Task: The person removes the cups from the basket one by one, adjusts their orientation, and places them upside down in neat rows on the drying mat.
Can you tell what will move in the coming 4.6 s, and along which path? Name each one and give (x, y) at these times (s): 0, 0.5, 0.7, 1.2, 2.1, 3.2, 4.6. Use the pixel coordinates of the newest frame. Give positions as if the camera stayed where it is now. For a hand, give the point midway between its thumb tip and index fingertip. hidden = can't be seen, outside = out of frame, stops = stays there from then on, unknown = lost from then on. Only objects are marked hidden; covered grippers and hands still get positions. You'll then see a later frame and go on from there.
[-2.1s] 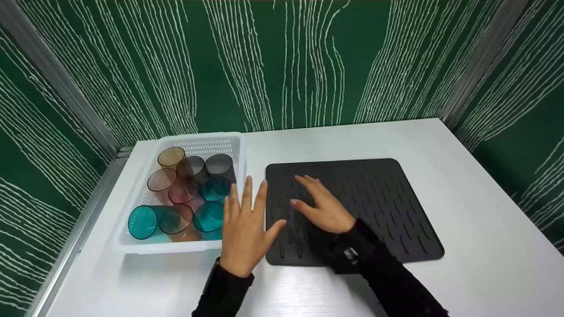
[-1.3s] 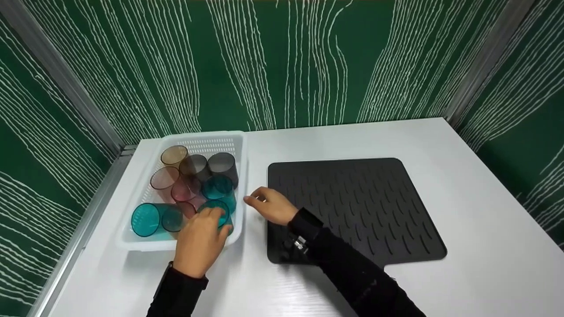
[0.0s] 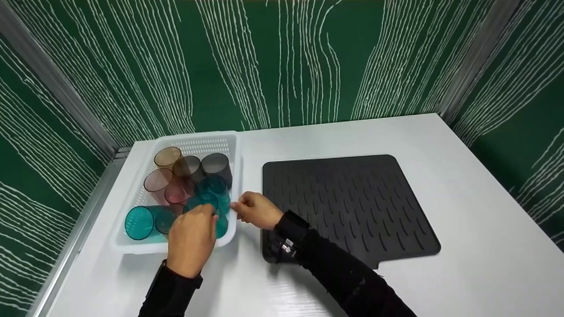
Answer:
teal plastic cup: (208, 214) (221, 187) (248, 184) (288, 188) (301, 189) (300, 158) (284, 165)
left hand: (227, 213) (240, 195) (257, 194) (287, 197) (299, 202) (311, 238) (312, 255)
right hand: (247, 206) (282, 177) (304, 168) (319, 164) (319, 172) (308, 144) (283, 159)

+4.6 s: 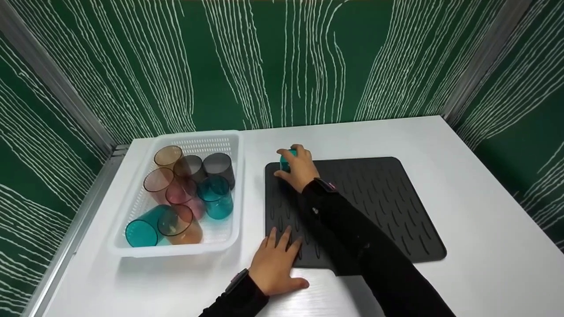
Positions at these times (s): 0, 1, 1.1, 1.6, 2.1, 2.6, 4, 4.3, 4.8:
teal plastic cup: (216, 197) (216, 197) (216, 197) (216, 197) (216, 197) (216, 197) (220, 205) (220, 201) (216, 177)
left hand: (316, 260) (317, 260) (317, 260) (315, 247) (292, 223) (249, 181) (235, 189) (235, 184) (230, 170)
right hand: (287, 160) (292, 152) (293, 151) (285, 158) (268, 182) (249, 205) (249, 215) (249, 216) (255, 202)

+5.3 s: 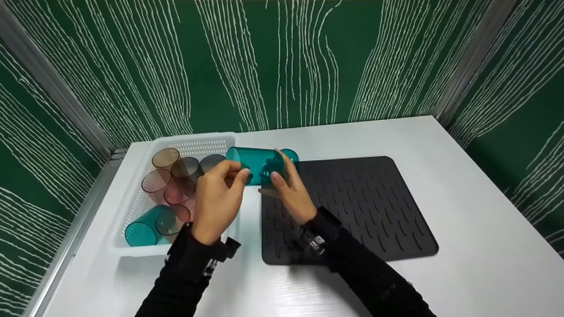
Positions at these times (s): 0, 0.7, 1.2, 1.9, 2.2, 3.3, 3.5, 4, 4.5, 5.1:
teal plastic cup: (256, 166) (282, 178) (300, 174) (329, 147) (332, 157) (334, 168) stops
left hand: (258, 168) (280, 186) (292, 195) (307, 239) (308, 254) (307, 256) (307, 256) (307, 257) (307, 256) (292, 221)
right hand: (287, 158) (307, 160) (318, 157) (342, 131) (339, 142) (337, 157) (336, 155) (340, 151) (325, 146) (285, 168)

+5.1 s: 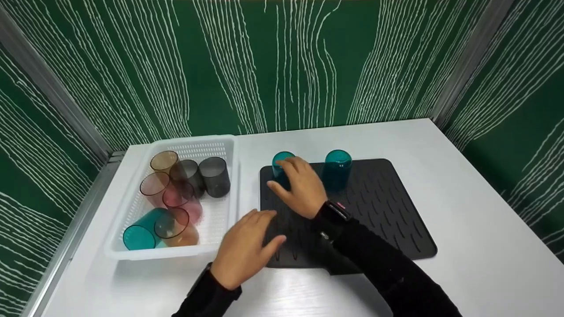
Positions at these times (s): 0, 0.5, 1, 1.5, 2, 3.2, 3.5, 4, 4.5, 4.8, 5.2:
amber plastic cup: (176, 228) (176, 228) (176, 228) (180, 229) (185, 228) (249, 186) (264, 191) (278, 197) (296, 191) (323, 176) (365, 152)
left hand: (291, 223) (238, 207) (211, 215) (192, 227) (196, 224) (251, 192) (268, 198) (281, 207) (292, 211) (295, 219) (303, 241)
right hand: (284, 170) (256, 196) (242, 211) (246, 216) (246, 218) (282, 168) (297, 168) (294, 184) (312, 178) (337, 160) (380, 137)

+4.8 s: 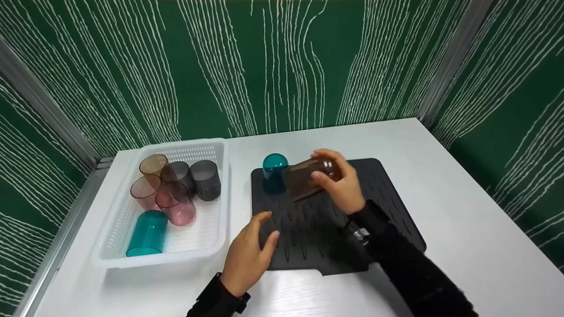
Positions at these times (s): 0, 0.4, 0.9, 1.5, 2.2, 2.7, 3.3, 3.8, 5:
amber plastic cup: (311, 177) (352, 152) (372, 150) (369, 167) stops
left hand: (286, 221) (295, 242) (298, 261) (298, 264) (298, 265) (298, 262) (286, 226) (228, 177) (194, 199)
right hand: (326, 161) (367, 137) (382, 134) (372, 154) (369, 152) (350, 139) (296, 154) (253, 183) (232, 220)

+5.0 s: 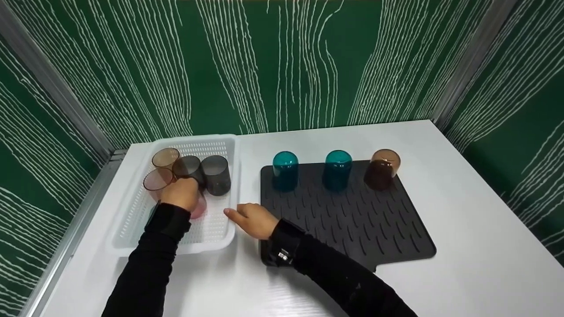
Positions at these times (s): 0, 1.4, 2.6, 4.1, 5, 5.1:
pink plastic cup: (189, 199) (226, 164) (280, 187) (286, 193) stops
left hand: (204, 194) (241, 175) (288, 198) (306, 268) stops
right hand: (242, 216) (268, 166) (303, 165) (287, 184) stops

